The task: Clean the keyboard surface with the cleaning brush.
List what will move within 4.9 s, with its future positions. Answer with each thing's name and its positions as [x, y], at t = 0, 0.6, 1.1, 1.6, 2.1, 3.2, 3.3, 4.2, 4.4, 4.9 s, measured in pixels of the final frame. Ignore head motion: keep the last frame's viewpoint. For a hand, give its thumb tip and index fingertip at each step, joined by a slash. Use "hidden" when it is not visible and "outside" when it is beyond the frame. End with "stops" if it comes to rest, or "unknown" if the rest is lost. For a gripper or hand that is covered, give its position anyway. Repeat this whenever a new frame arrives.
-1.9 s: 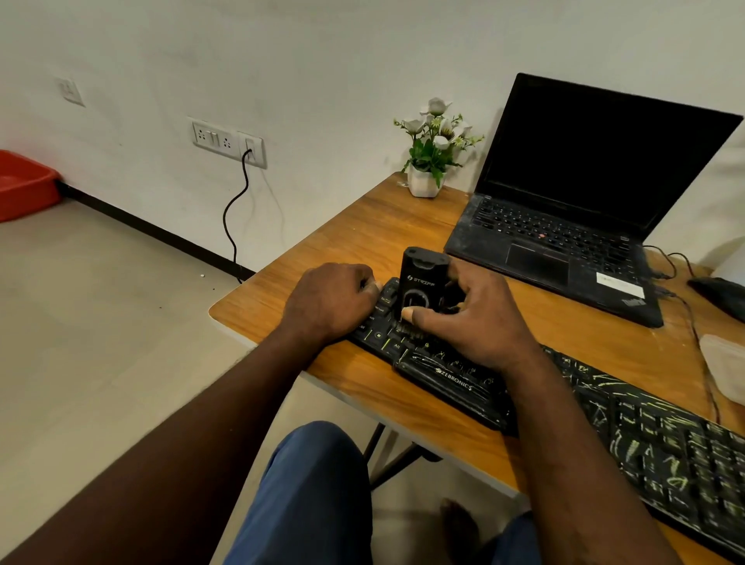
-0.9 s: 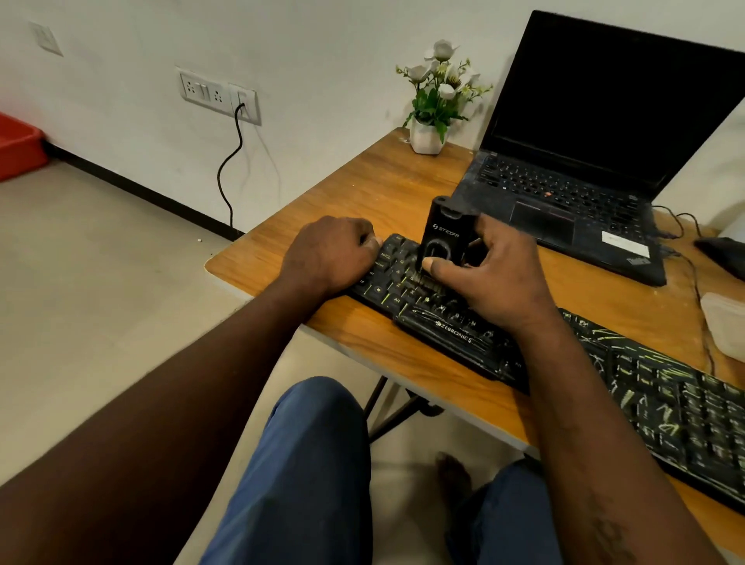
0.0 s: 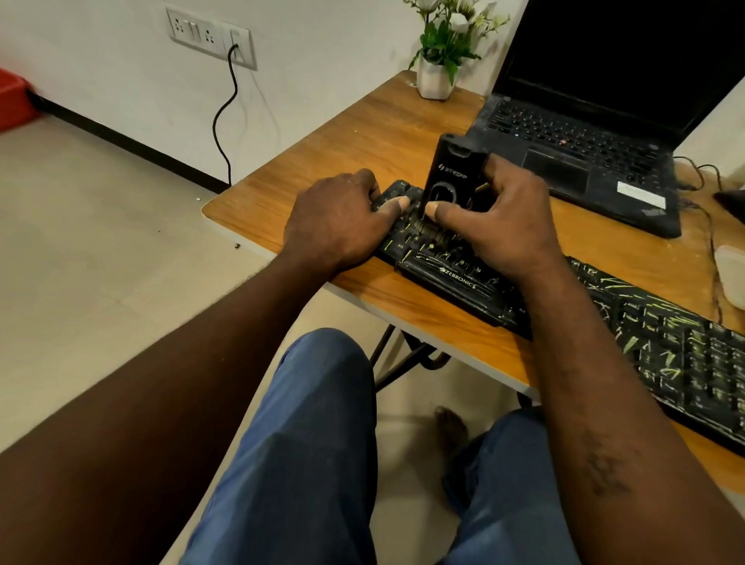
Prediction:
black rectangular cleaning brush: [451, 183] [443, 196] [433, 200] [441, 235] [450, 232] [494, 229] [482, 239] [468, 222] [537, 250] [437, 220]
left hand: [405, 191]/[375, 199] [402, 193]/[374, 201] [402, 195]/[376, 200] [398, 196]/[374, 200] [401, 196]/[374, 200] [404, 193]/[372, 199] [409, 191]/[373, 195] [419, 195]/[375, 193] [419, 194]/[374, 193] [383, 197]/[375, 191]
right hand: [433, 200]/[452, 160] [426, 212]/[439, 168] [421, 219]/[424, 168] [437, 260]/[430, 209] [440, 258]/[435, 202] [472, 252]/[487, 191] [466, 260]/[478, 195] [448, 241]/[465, 190] [509, 274]/[531, 214] [417, 240]/[437, 187]

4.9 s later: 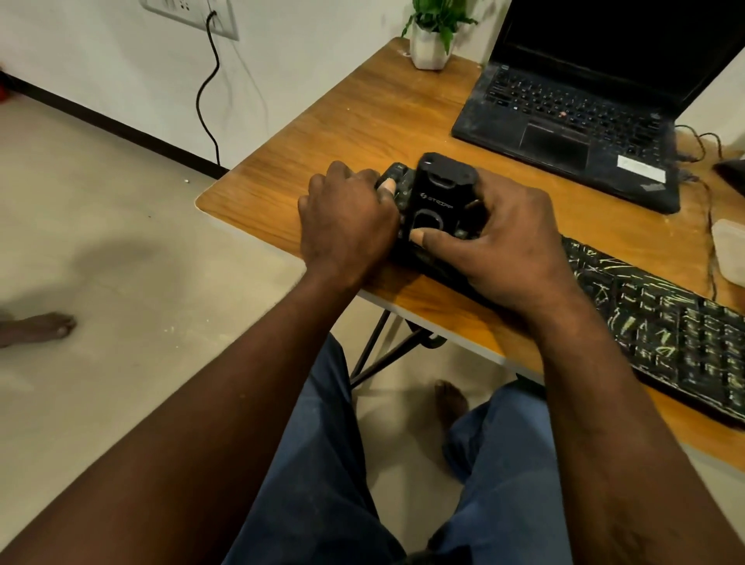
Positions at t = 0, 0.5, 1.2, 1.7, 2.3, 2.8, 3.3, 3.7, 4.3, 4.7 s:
black rectangular cleaning brush: [436, 207] [543, 262] [544, 286] [470, 253] [489, 198] [450, 140] [419, 150] [417, 154] [424, 141] [448, 138]
left hand: [380, 182]/[371, 174] [451, 208]/[404, 163] [452, 206]/[404, 168] [434, 194]/[398, 165] [384, 170]/[381, 159] [382, 166]/[382, 160] [380, 172]/[383, 162] [366, 169]/[372, 151] [366, 174]/[371, 152] [387, 172]/[390, 159]
right hand: [417, 229]/[436, 173] [515, 281]/[548, 219] [511, 304]/[536, 253] [446, 275]/[473, 226] [463, 223]/[482, 183] [430, 162]/[453, 114] [406, 173]/[419, 125] [403, 175]/[416, 131] [408, 159]/[427, 124] [432, 151]/[455, 115]

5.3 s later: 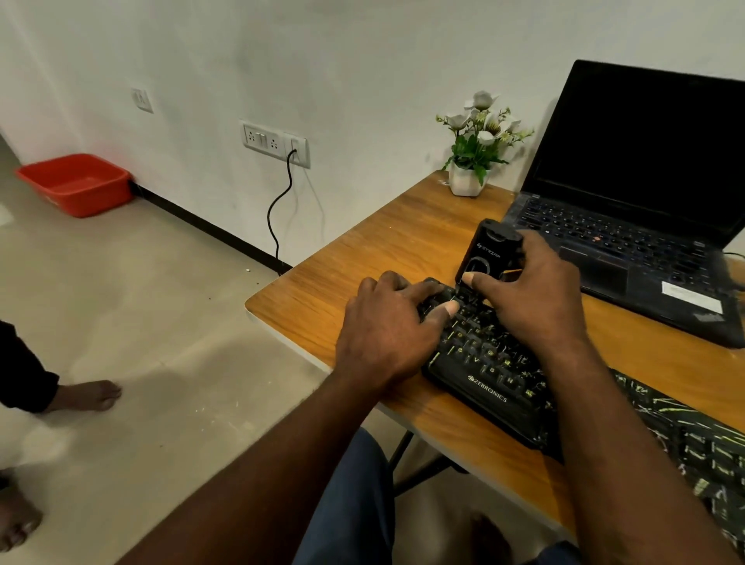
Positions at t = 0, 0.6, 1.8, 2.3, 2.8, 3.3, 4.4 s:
black rectangular cleaning brush: [487, 260] [466, 251] [517, 270] [514, 273] [485, 278] [495, 279] [464, 272]
left hand: [450, 297]/[437, 276] [459, 302]/[435, 279] [460, 300]/[437, 278] [455, 300]/[437, 278] [445, 298]/[441, 280] [435, 289]/[439, 271] [421, 291]/[439, 285]
right hand: [469, 272]/[501, 234] [449, 262]/[475, 231] [504, 285]/[529, 243] [500, 289]/[526, 247] [475, 296]/[504, 251] [479, 296]/[512, 249] [450, 291]/[477, 250]

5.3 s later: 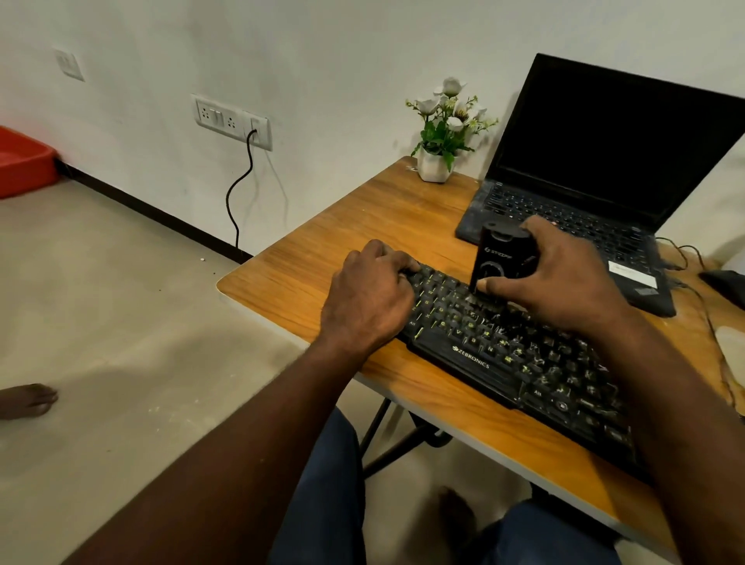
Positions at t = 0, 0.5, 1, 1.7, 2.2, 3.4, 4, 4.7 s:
black rectangular cleaning brush: [499, 262] [478, 256] [489, 250] [483, 249] [490, 251] [496, 264] [504, 266] [441, 271]
left hand: [404, 272]/[419, 263] [406, 271]/[418, 261] [421, 271]/[423, 261] [448, 288]/[440, 269] [439, 284]/[438, 268] [421, 284]/[439, 270] [422, 284]/[440, 270] [389, 279]/[420, 261]
right hand: [478, 285]/[504, 244] [462, 279]/[482, 237] [471, 268]/[494, 229] [467, 267]/[488, 229] [478, 267]/[490, 238] [477, 285]/[501, 242] [482, 289]/[509, 247] [425, 290]/[457, 258]

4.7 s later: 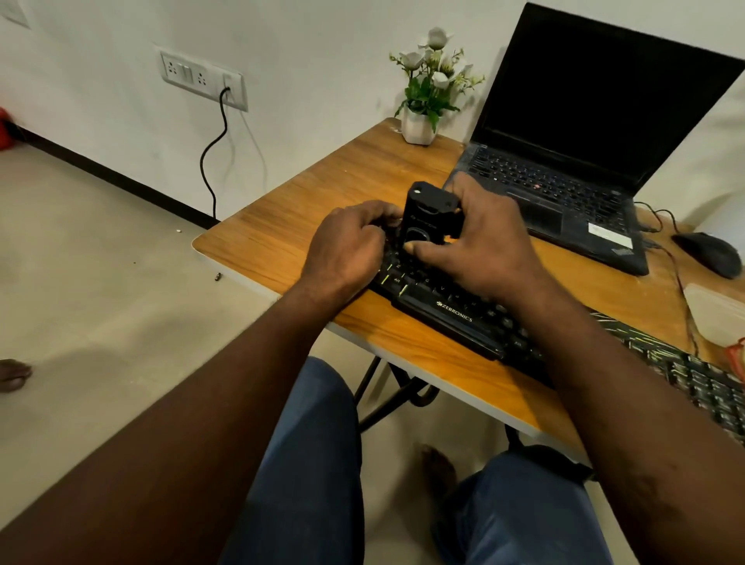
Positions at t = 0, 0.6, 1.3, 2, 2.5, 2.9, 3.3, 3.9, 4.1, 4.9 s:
black rectangular cleaning brush: [425, 226] [509, 252] [526, 229] [516, 213] [505, 215] [512, 219] [487, 211] [496, 215] [481, 222] [513, 236]
left hand: [372, 237]/[404, 218] [382, 232]/[400, 212] [443, 258]/[448, 241] stops
right hand: [409, 246]/[441, 212] [486, 279]/[515, 244] [503, 255]/[533, 220] [494, 235]/[520, 200] [487, 237]/[505, 203] [497, 238]/[513, 212] [470, 230]/[489, 198] [482, 238]/[496, 198] [468, 244]/[482, 205] [490, 258]/[512, 216]

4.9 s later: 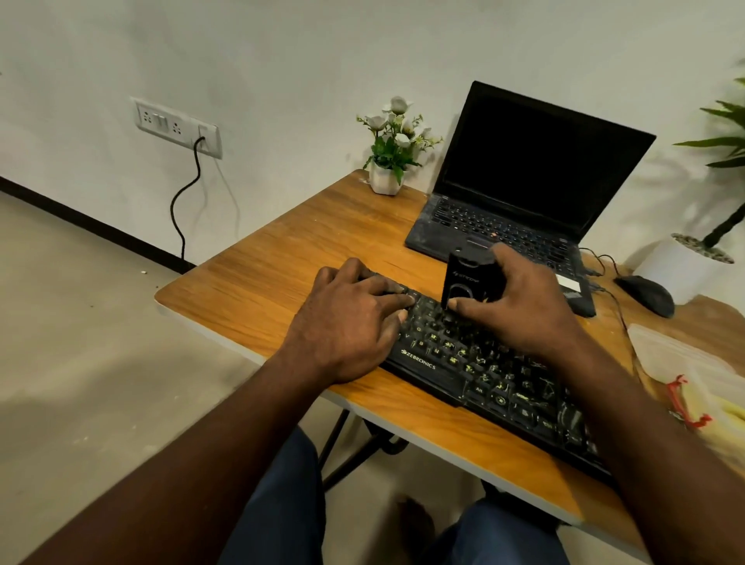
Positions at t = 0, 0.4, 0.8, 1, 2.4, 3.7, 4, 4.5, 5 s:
black rectangular cleaning brush: [469, 284] [441, 300] [437, 316] [474, 287] [481, 292] [477, 320] [497, 329] [499, 332] [510, 332]
left hand: [402, 307]/[411, 290] [401, 308]/[407, 291] [400, 306]/[408, 292] [401, 308]/[410, 290] [423, 317]/[428, 297] stops
right hand: [450, 305]/[468, 265] [429, 320]/[443, 284] [428, 338]/[437, 297] [454, 307]/[474, 264] [467, 312]/[480, 265] [467, 340]/[475, 289] [488, 352]/[495, 307] [484, 353]/[502, 312] [493, 356]/[507, 312]

